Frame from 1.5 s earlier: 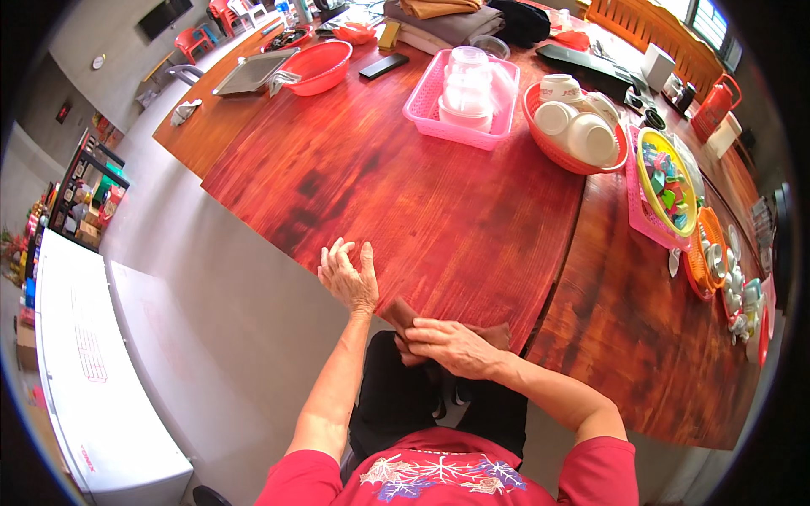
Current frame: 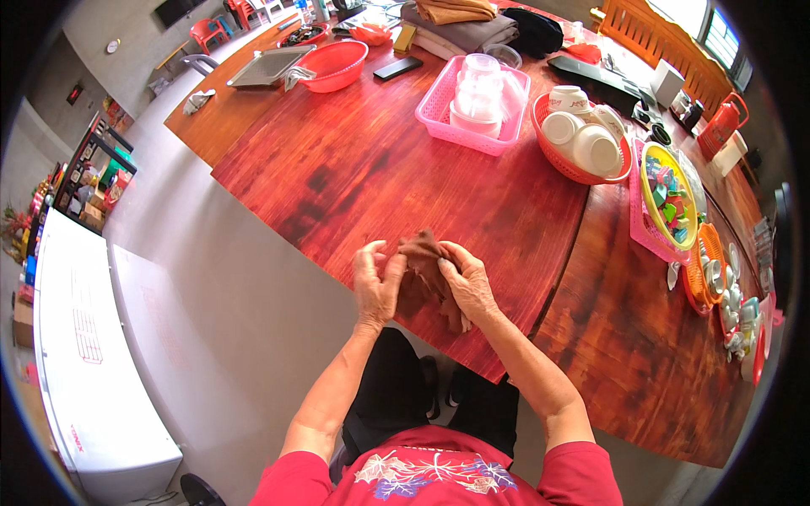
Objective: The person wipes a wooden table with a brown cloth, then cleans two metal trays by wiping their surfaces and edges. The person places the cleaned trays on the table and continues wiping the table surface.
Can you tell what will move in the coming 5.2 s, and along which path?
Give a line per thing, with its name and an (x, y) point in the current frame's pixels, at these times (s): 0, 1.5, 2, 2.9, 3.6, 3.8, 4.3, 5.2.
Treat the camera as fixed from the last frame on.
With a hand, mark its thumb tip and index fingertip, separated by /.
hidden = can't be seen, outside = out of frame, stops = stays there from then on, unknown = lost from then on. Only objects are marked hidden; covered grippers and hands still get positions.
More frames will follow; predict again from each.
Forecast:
brown cloth: (428, 276) (390, 186) (288, 176) (354, 190) (260, 181) (332, 181) (349, 172) (262, 125)
left hand: (399, 258)/(386, 246) (442, 216)/(438, 183) (326, 161)/(307, 150) (397, 215)/(398, 188) (295, 173)/(275, 161) (371, 211)/(362, 180) (373, 196)/(375, 173) (287, 128)/(278, 114)
right hand: (440, 260)/(435, 246) (446, 290)/(443, 257) (452, 300)/(448, 265) (449, 295)/(446, 261) (454, 314)/(453, 281) (457, 314)/(456, 283) (452, 304)/(445, 270) (366, 185)/(371, 158)

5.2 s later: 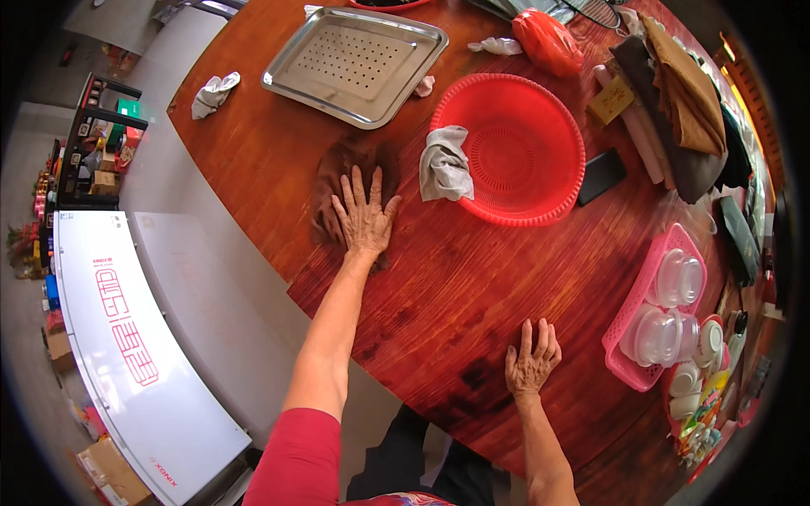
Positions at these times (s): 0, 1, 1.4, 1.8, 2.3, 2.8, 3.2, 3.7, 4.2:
brown cloth: (352, 190) (475, 190) (540, 246) (363, 215) (340, 294) (430, 343) (382, 208) (275, 139) (320, 170)
left hand: (397, 200)/(378, 169) (514, 198)/(503, 157) (572, 285)/(582, 248) (399, 216)/(378, 183) (376, 297)/(350, 271) (460, 377)/(467, 347) (412, 241)/(415, 200) (307, 128)/(289, 107) (354, 198)/(352, 162)
right hand: (513, 346)/(529, 322) (506, 345)/(523, 322) (510, 343)/(527, 320) (516, 344)/(530, 320) (518, 343)/(533, 320) (516, 340)/(531, 317) (522, 348)/(536, 324) (525, 341)/(538, 316) (442, 255)/(447, 225)

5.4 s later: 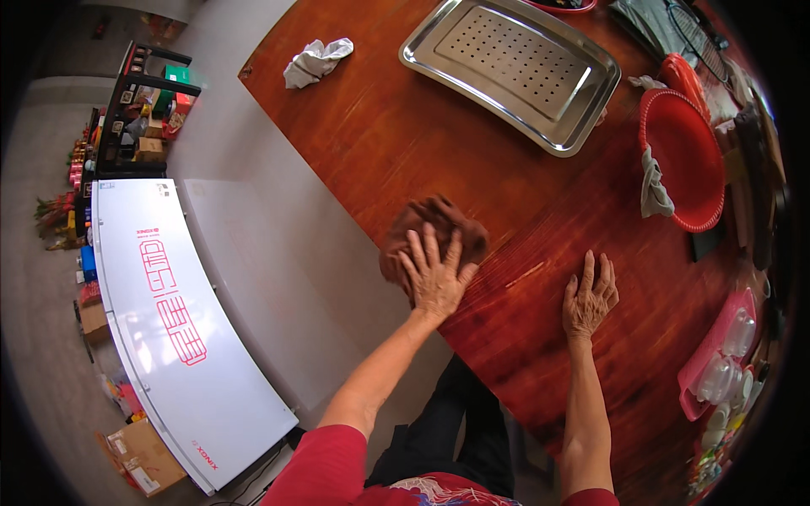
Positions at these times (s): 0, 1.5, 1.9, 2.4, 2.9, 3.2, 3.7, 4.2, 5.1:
brown cloth: (433, 243) (364, 121) (422, 216) (509, 198) (565, 185) (563, 206) (563, 206) (524, 273) (566, 221)
perforated metal tray: (510, 68) (510, 68) (510, 68) (510, 68) (510, 68) (510, 68) (509, 69) (478, 139) (478, 174)
left hand: (473, 265)/(458, 231) (407, 131)/(388, 100) (459, 250)/(455, 211) (533, 251)/(550, 214) (585, 239)/(595, 187) (523, 166)/(504, 165) (487, 114)/(477, 118) (444, 195)/(439, 195) (395, 134)/(383, 144)
right hand: (578, 277)/(592, 252) (581, 292)/(598, 263) (579, 281)/(596, 255) (569, 282)/(591, 257) (566, 290)/(590, 262) (569, 291)/(592, 262) (524, 242)/(553, 218) (524, 320)/(526, 307) (522, 214)/(540, 209)

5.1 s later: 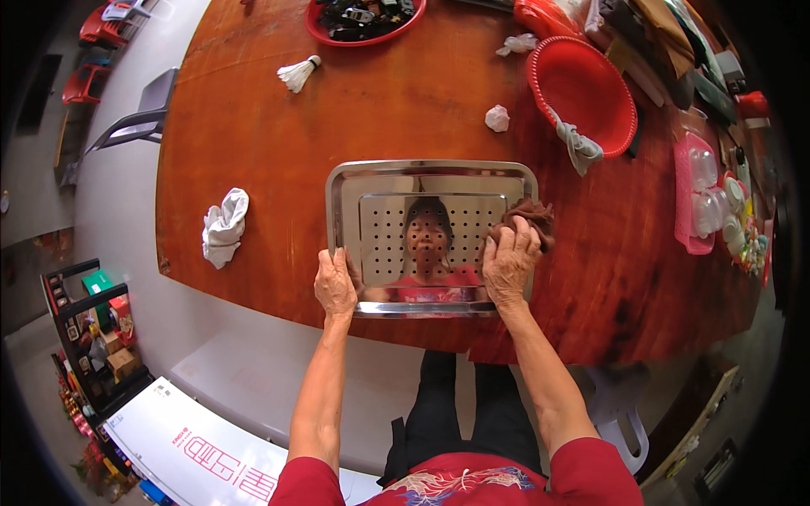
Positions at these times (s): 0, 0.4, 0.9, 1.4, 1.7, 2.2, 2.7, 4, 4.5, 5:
brown cloth: (525, 225) (379, 220) (500, 188) (391, 212) (473, 202) (521, 277) (420, 217) (542, 237) (538, 212) (534, 212)
perforated metal tray: (433, 238) (439, 238) (437, 241) (440, 239) (441, 241) (443, 241) (443, 245) (445, 244) (448, 244) (453, 254)
left hand: (340, 249)/(336, 262) (357, 275)/(357, 283) (363, 276)/(346, 265) (361, 275)/(345, 266) (360, 274)/(344, 265) (361, 272)/(345, 263) (360, 272)/(350, 261) (362, 271)/(347, 262) (364, 271)/(347, 261) (372, 276)/(364, 269)
right hand: (487, 241)/(498, 228) (363, 273)/(359, 260) (461, 190)/(475, 181) (362, 238)/(359, 226) (447, 230)/(443, 208) (498, 289)/(504, 276) (394, 225)/(389, 216) (540, 249)/(531, 239) (536, 227)/(533, 205) (538, 223)/(541, 199)

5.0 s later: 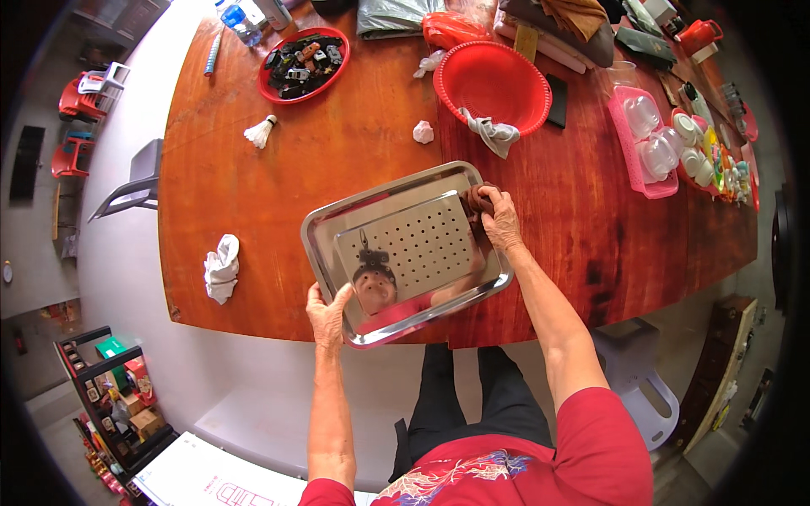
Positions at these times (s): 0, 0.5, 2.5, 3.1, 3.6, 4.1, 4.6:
brown cloth: (477, 202) (491, 189) (621, 349) (591, 337) (463, 418) (550, 412) (653, 317)
perforated metal tray: (408, 253) (418, 262) (498, 362) (519, 400) (545, 380) (507, 366) (511, 390)
left hand: (345, 285)/(338, 281) (357, 319)/(351, 306) (391, 436)/(387, 419) (412, 454)/(413, 438) (389, 447)/(421, 409) (378, 434)/(383, 412) (366, 434)/(371, 416)
right hand: (485, 212)/(481, 190) (493, 203)/(493, 183) (600, 349)/(614, 337) (570, 330)/(601, 314) (409, 443)/(398, 432) (524, 423)/(532, 421) (652, 320)/(661, 307)

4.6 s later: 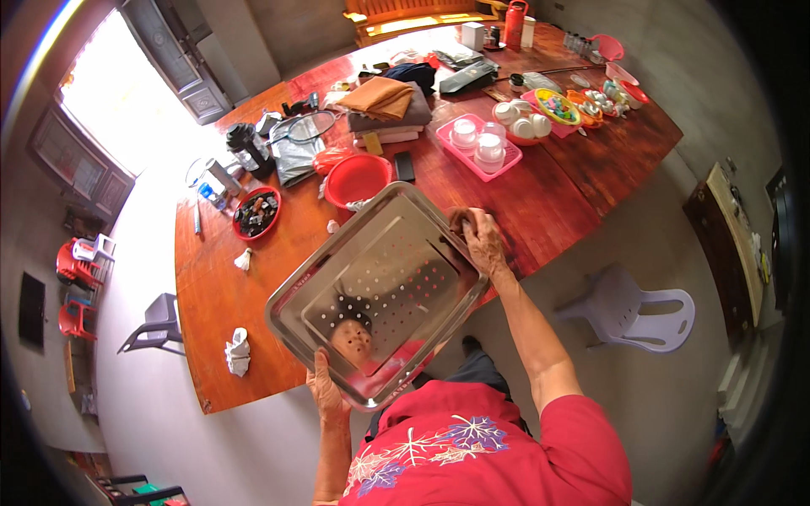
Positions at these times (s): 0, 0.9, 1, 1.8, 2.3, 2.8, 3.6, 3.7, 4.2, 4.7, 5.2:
brown cloth: (463, 221) (414, 324) (420, 332) (372, 245) (335, 249) (430, 202) (372, 207) (406, 202) (466, 338) (454, 208) (356, 228)
perforated metal tray: (380, 293) (376, 295) (379, 311) (402, 311) (402, 312) (401, 318) (388, 314) (390, 312) (391, 311) (411, 310) (425, 307)
left hand: (318, 354)/(320, 345) (291, 307)/(326, 284) (308, 312)/(329, 299) (387, 376)/(381, 346) (390, 389)/(383, 365) (389, 393)/(379, 369) (373, 397)/(364, 367) (373, 397)/(365, 369) (370, 391)/(369, 364) (383, 387)/(379, 364) (394, 385)/(384, 360)
right hand: (463, 222)/(465, 213) (419, 322)/(406, 307) (421, 339)/(406, 327) (371, 260)/(360, 227) (324, 277)/(310, 266) (416, 211)/(422, 190) (372, 226)/(359, 207) (408, 214)/(399, 188) (468, 352)/(469, 318) (453, 220)/(456, 192) (348, 259)/(333, 235)

